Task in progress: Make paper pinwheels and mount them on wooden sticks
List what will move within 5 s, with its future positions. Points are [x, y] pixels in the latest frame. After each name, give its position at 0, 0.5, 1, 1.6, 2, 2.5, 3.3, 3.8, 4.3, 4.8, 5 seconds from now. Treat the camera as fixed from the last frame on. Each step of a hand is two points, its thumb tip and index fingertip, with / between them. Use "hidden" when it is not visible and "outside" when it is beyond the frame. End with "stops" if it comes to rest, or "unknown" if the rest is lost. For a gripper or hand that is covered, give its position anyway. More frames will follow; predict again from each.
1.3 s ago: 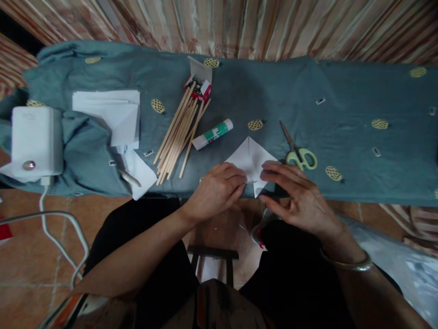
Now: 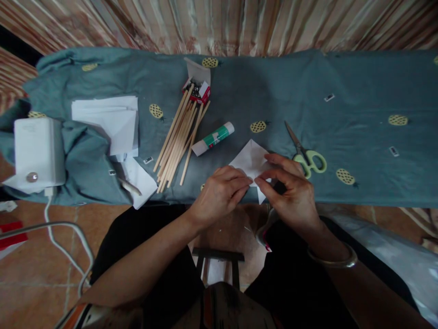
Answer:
left hand: [250, 187]/[254, 185] [249, 187]/[255, 184] [247, 188]/[253, 184] [242, 184]/[247, 181] [248, 190]/[251, 183] [256, 197]/[255, 193] [245, 198]/[245, 194] [247, 200]/[258, 188] [246, 200]/[255, 194] [250, 200]/[256, 193] [250, 199]/[255, 192]
right hand: [259, 179]/[259, 182] [263, 181]/[252, 175] [262, 187]/[245, 175] [280, 169]/[276, 154] [279, 181]/[271, 174] [285, 185]/[274, 178] [267, 197]/[259, 193] [259, 189]/[257, 185] [258, 186]/[259, 185] [261, 189]/[254, 190] [261, 189]/[252, 188]

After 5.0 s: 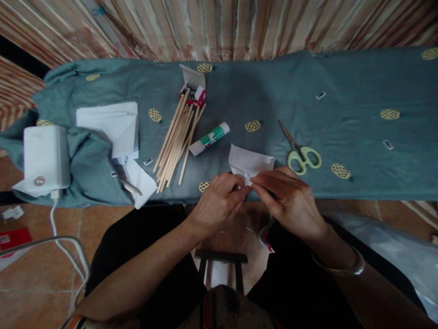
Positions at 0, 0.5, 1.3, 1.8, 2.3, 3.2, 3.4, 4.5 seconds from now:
white paper pinwheel: [250, 169] [249, 169] [249, 168] [248, 167] [247, 169] [241, 171] [242, 170] [246, 175]
right hand: [256, 186]/[248, 185] [259, 186]/[247, 182] [258, 185]/[241, 177] [256, 186]/[237, 172] [261, 185]/[243, 170] [264, 178]/[252, 175] [271, 180]/[254, 175] [254, 183]/[250, 183]

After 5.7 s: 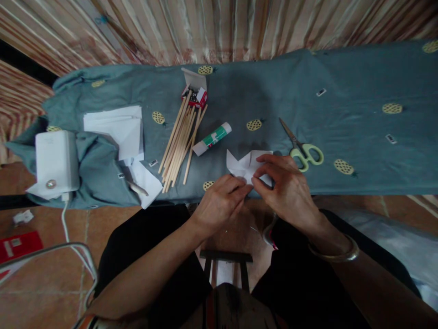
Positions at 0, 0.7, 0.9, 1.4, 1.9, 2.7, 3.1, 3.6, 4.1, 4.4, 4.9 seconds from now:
left hand: [245, 195]/[254, 189] [245, 196]/[254, 189] [244, 195]/[254, 189] [245, 196]/[254, 190] [246, 196]/[252, 191] [233, 183]/[240, 177] [252, 197]/[251, 184] [249, 191]/[249, 187] [245, 193]/[247, 189] [252, 198]/[253, 188] [253, 201]/[255, 193]
right hand: [256, 176]/[256, 180] [258, 177]/[255, 181] [257, 177]/[254, 180] [257, 180]/[246, 174] [256, 187]/[241, 177] [271, 167]/[264, 153] [271, 170]/[272, 158] [284, 173]/[280, 173] [273, 184]/[269, 185] [263, 182]/[259, 182] [259, 180]/[251, 181]

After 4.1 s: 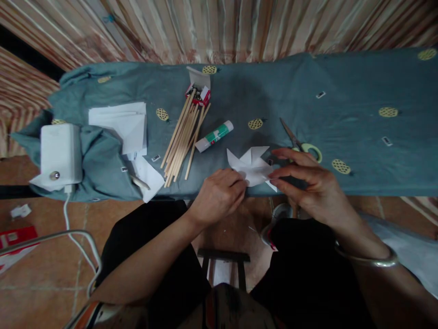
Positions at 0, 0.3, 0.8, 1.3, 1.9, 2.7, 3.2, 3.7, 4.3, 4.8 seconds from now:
left hand: [245, 189]/[247, 186] [251, 194]/[253, 184] stops
right hand: [273, 181]/[269, 182] [263, 179]/[259, 179] [259, 177]/[252, 177] [258, 176]/[253, 175] [258, 176]/[252, 176] [260, 179]/[246, 175] [271, 177]/[250, 169] [258, 180]/[245, 172] [264, 171]/[268, 150] [255, 163]/[265, 145]

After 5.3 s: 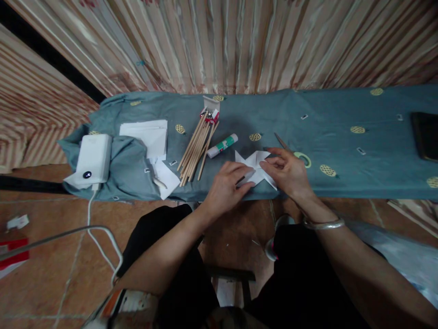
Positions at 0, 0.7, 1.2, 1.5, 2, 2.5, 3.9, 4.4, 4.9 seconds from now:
white paper pinwheel: [255, 170] [253, 169] [250, 168] [246, 163] [232, 155] [228, 155] [147, 122] [150, 121] [155, 122]
left hand: [253, 183]/[253, 170] [258, 171]/[252, 167] [255, 168]/[251, 165] [252, 164]/[247, 163] [239, 155]/[234, 155] [234, 154]/[232, 152] [149, 122]/[153, 123] [150, 123]/[156, 125] [158, 122]/[163, 124]
right hand: [260, 162]/[264, 151] [260, 164]/[264, 147] [252, 167]/[259, 148] [252, 165]/[261, 144] [254, 149]/[255, 140] [229, 153]/[237, 139] unknown

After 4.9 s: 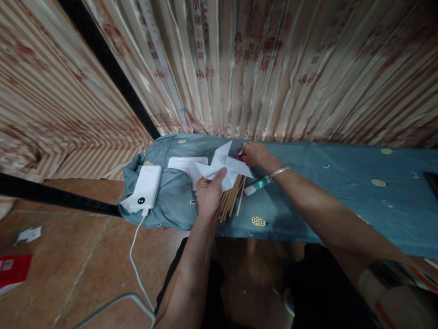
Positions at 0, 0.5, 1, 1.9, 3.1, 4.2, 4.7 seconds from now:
white paper pinwheel: [223, 166] [240, 168] [247, 170] [280, 174] [283, 189] stops
small metal thumbtack: hidden hidden hidden [297, 192] [300, 206] [301, 208] [303, 211]
left hand: [229, 168]/[225, 167] [245, 169]/[239, 167] [254, 171]/[246, 170] [288, 178]/[277, 173] [290, 191]/[281, 189] stops
right hand: [242, 157]/[243, 156] [241, 155]/[242, 153] [247, 150]/[247, 152] [293, 194]/[294, 191] [302, 207]/[296, 206] [304, 209]/[297, 209] [308, 209]/[302, 209]

